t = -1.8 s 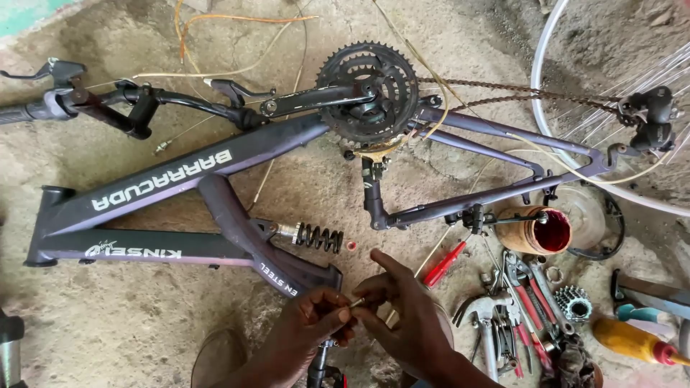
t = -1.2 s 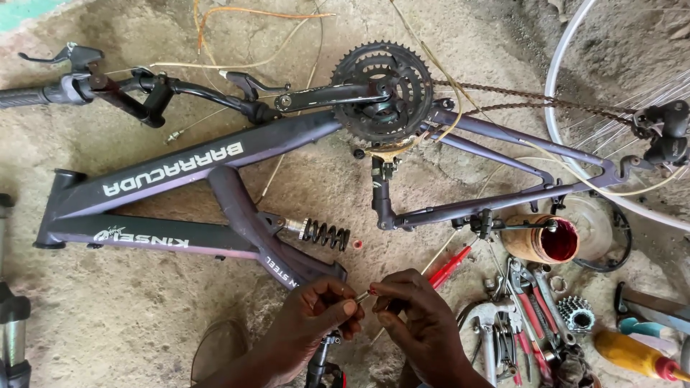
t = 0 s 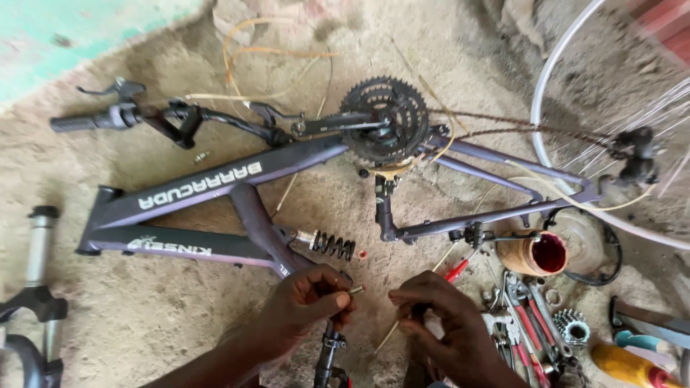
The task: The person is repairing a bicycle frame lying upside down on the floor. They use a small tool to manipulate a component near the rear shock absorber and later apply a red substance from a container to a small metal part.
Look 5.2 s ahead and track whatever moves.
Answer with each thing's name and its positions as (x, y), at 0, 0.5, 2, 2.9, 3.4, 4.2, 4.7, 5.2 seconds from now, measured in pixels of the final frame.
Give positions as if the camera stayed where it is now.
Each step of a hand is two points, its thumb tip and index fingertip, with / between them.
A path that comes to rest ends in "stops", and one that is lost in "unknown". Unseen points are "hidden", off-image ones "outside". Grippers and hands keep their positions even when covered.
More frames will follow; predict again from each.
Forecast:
small metal bolt: (356, 290) (365, 235) (413, 16) (421, 9) (406, 26) (387, 18) (395, 21) (383, 22)
left hand: (344, 301)/(348, 296) (338, 273)/(339, 231) (382, 72)/(371, 26) (395, 80)/(402, 24) (387, 89)/(366, 34) (373, 100)/(340, 45) (372, 109)/(332, 43) (349, 110)/(327, 53)
right hand: (398, 328)/(391, 298) (580, 311)/(541, 165) (546, 50)/outside (484, 114)/outside unknown

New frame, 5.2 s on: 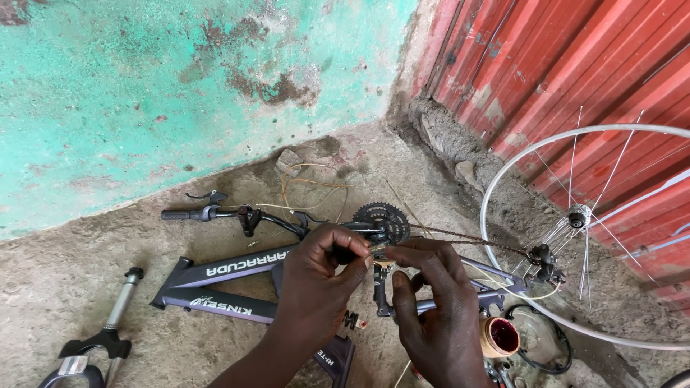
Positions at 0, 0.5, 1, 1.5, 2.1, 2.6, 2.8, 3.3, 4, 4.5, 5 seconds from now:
right hand: (397, 283)/(388, 259) (400, 281)/(394, 253) (400, 280)/(395, 259) (394, 284)/(384, 259) (400, 282)/(390, 251) (397, 284)/(389, 262) (402, 278)/(396, 252) (402, 279)/(397, 243) (399, 280)/(391, 248) (397, 275)/(394, 249) (398, 274)/(397, 248)

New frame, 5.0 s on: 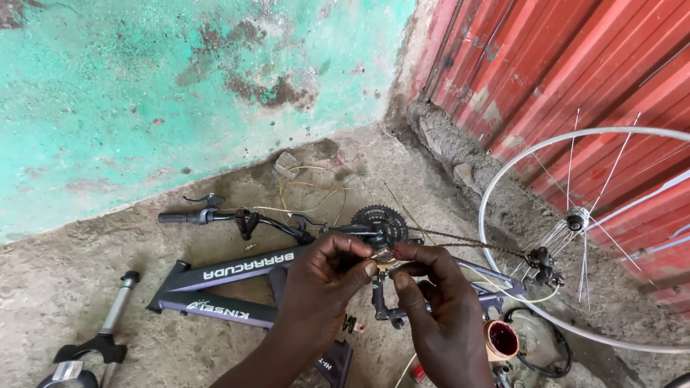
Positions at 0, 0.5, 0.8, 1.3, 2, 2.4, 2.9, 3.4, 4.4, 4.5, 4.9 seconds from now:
left hand: (373, 273)/(367, 259) (373, 273)/(366, 261) (369, 274)/(366, 258) (370, 279)/(366, 265) (369, 278)/(364, 268) (369, 281)/(364, 271) (365, 280)/(361, 271) (363, 281)/(362, 274) (369, 268)/(368, 258) (370, 263)/(371, 258) (373, 264)/(372, 253)
right hand: (398, 280)/(397, 255) (398, 285)/(392, 266) (400, 283)/(395, 257) (402, 281)/(394, 260) (397, 286)/(386, 274) (396, 284)/(391, 266) (394, 293)/(386, 273) (388, 293)/(388, 271) (405, 280)/(399, 254) (406, 281)/(398, 253) (406, 279)/(410, 244)

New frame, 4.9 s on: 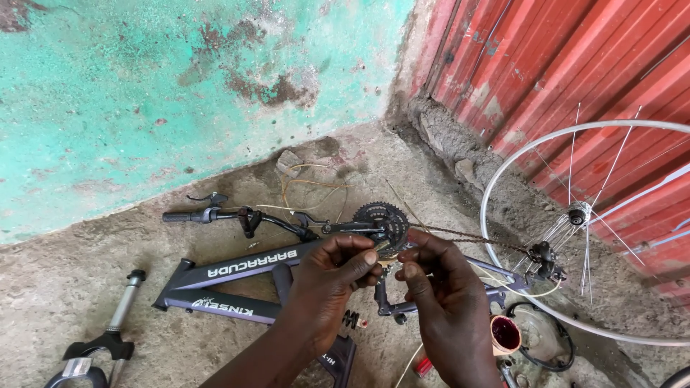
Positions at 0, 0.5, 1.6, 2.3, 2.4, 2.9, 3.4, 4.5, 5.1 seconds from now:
small metal bolt: (381, 246) (441, 355) (366, 228) (365, 231) (364, 231) (364, 235) (366, 241) (364, 240) (366, 233)
left hand: (372, 258)/(371, 247) (425, 355)/(445, 328) (361, 242)/(358, 229) (364, 250)/(353, 239) (364, 250)/(354, 239) (364, 255)/(353, 240) (368, 260)/(356, 245) (367, 259)/(353, 251) (359, 245)/(358, 236)
right hand: (405, 272)/(409, 238) (434, 245)/(428, 226) (388, 255)/(374, 222) (386, 255)/(373, 225) (383, 255)/(372, 226) (382, 258)/(371, 230) (386, 255)/(372, 230) (388, 255)/(374, 238) (382, 259)/(377, 227)

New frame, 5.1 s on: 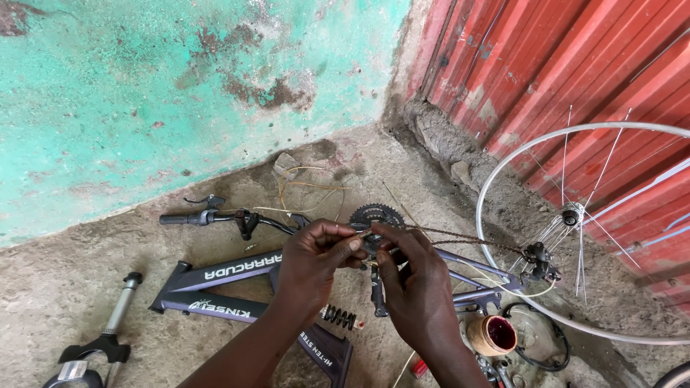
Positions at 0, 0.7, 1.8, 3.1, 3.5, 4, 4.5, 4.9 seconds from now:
right hand: (380, 259)/(375, 228) (387, 254)/(377, 225) (392, 252)/(405, 219) (385, 249)/(411, 206) (388, 247)/(414, 203) (384, 255)/(376, 220) (386, 256)/(376, 219) (387, 252)/(369, 228)

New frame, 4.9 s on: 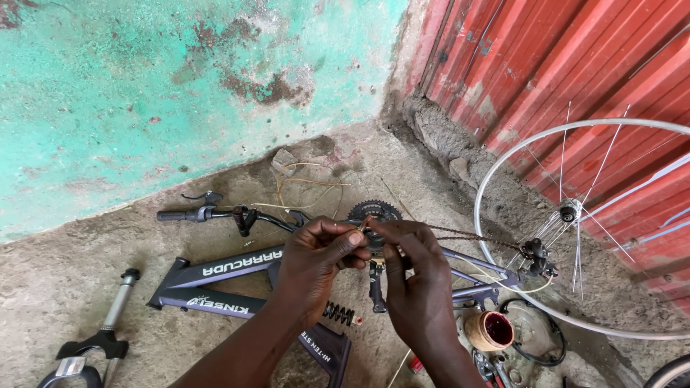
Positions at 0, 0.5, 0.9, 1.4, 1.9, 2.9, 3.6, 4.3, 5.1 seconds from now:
left hand: (355, 239)/(354, 234) (354, 236)/(351, 233) (347, 234)/(344, 233) (350, 235)/(344, 234) (352, 235)/(348, 234) (353, 237)/(350, 233) (361, 245)/(361, 235) stops
right hand: (386, 251)/(368, 227) (383, 254)/(374, 219) (386, 256)/(373, 220) (389, 251)/(377, 217) (393, 249)/(382, 216) (387, 258)/(369, 224) (385, 256)/(366, 230) (388, 253)/(372, 230) (383, 261)/(363, 240)

